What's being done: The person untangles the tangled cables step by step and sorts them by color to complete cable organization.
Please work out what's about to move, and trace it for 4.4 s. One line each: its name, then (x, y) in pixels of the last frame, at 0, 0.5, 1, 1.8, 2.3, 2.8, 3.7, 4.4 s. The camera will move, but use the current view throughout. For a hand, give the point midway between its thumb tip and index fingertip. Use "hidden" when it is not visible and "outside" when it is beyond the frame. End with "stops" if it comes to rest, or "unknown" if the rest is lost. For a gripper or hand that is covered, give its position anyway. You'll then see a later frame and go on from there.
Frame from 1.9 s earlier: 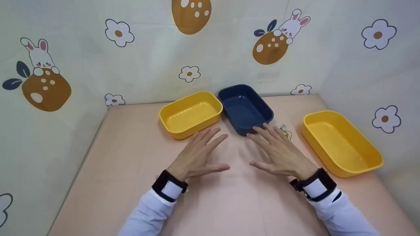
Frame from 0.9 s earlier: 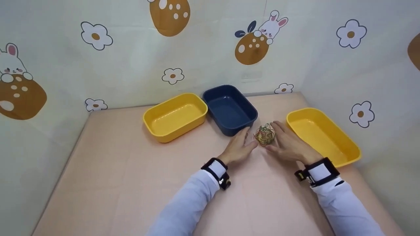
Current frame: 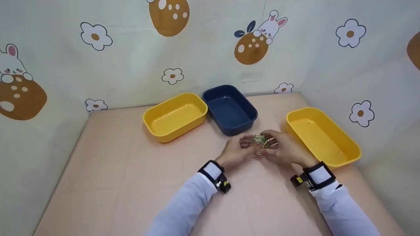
tangled bundle of colored wires: (260, 143) (228, 143) (205, 134) (193, 142) (183, 137) (178, 133) (167, 131) (159, 128)
red wire: hidden hidden hidden hidden (203, 140) (202, 136) (214, 120) (238, 112)
left hand: (253, 144) (220, 141) (197, 130) (197, 132) (194, 133) (190, 130) (178, 127) (170, 125)
right hand: (258, 146) (229, 145) (209, 136) (206, 144) (211, 138) (216, 131) (243, 111) (262, 102)

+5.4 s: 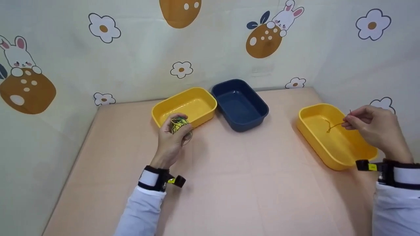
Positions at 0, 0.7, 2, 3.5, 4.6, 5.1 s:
tangled bundle of colored wires: (178, 125) (182, 126) (203, 134) (203, 138) stops
green wire: hidden hidden hidden (217, 124) (227, 119) (229, 118)
left hand: (186, 122) (188, 123) (209, 133) (208, 131) (211, 137) (210, 136)
right hand: (344, 119) (337, 151) (216, 136) (222, 127) (240, 111) (243, 109)

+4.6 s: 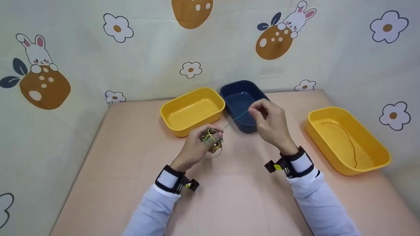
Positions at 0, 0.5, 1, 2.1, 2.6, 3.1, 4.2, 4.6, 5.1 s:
tangled bundle of colored wires: (211, 140) (210, 139) (211, 140) (174, 122) (165, 120) (166, 119) (188, 124) (202, 129) (207, 132)
green wire: (235, 119) (237, 118) (240, 117) (253, 98) (210, 90) (190, 106) stops
left hand: (219, 137) (218, 136) (219, 138) (179, 118) (168, 113) (168, 112) (189, 116) (202, 120) (207, 124)

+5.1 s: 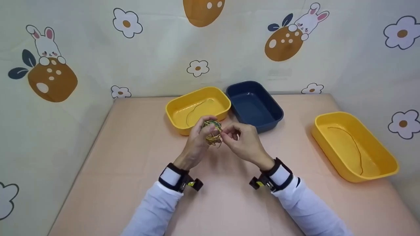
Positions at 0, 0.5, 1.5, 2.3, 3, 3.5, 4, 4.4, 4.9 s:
tangled bundle of colored wires: (213, 132) (210, 133) (207, 132) (204, 130) (204, 131) (201, 130) stops
yellow wire: hidden (223, 130) (225, 126) (228, 122) (244, 119) (258, 113) (261, 101) (256, 102) (252, 105)
right hand: (220, 137) (222, 135) (229, 130) (234, 131) (250, 109) (270, 100) (273, 103) (260, 106) (255, 112)

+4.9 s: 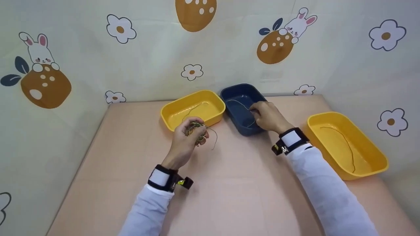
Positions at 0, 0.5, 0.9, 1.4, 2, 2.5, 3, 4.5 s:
tangled bundle of colored wires: (196, 132) (202, 134) (207, 136) (207, 139) (206, 139) (202, 138) (203, 139) (155, 119)
green wire: hidden (222, 137) (222, 134) (227, 136) (233, 130) (233, 128) (236, 125) (191, 96)
left hand: (202, 127) (208, 129) (211, 131) (214, 135) (214, 138) (209, 136) (210, 138) (158, 114)
right hand: (249, 114) (228, 131) (222, 140) (228, 139) (239, 131) (248, 126) (253, 119) (221, 100)

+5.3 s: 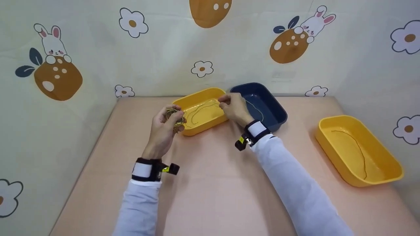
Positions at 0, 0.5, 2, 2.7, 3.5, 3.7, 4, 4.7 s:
tangled bundle of colored wires: (175, 118) (191, 122) (216, 139) (207, 134) (198, 133) (193, 130) (185, 126) (169, 119)
green wire: hidden hidden (232, 133) (234, 131) (242, 120) (246, 117) (257, 110) (217, 89)
left hand: (179, 112) (195, 117) (223, 135) (214, 132) (206, 130) (202, 128) (193, 124) (174, 110)
right hand: (217, 104) (229, 108) unknown

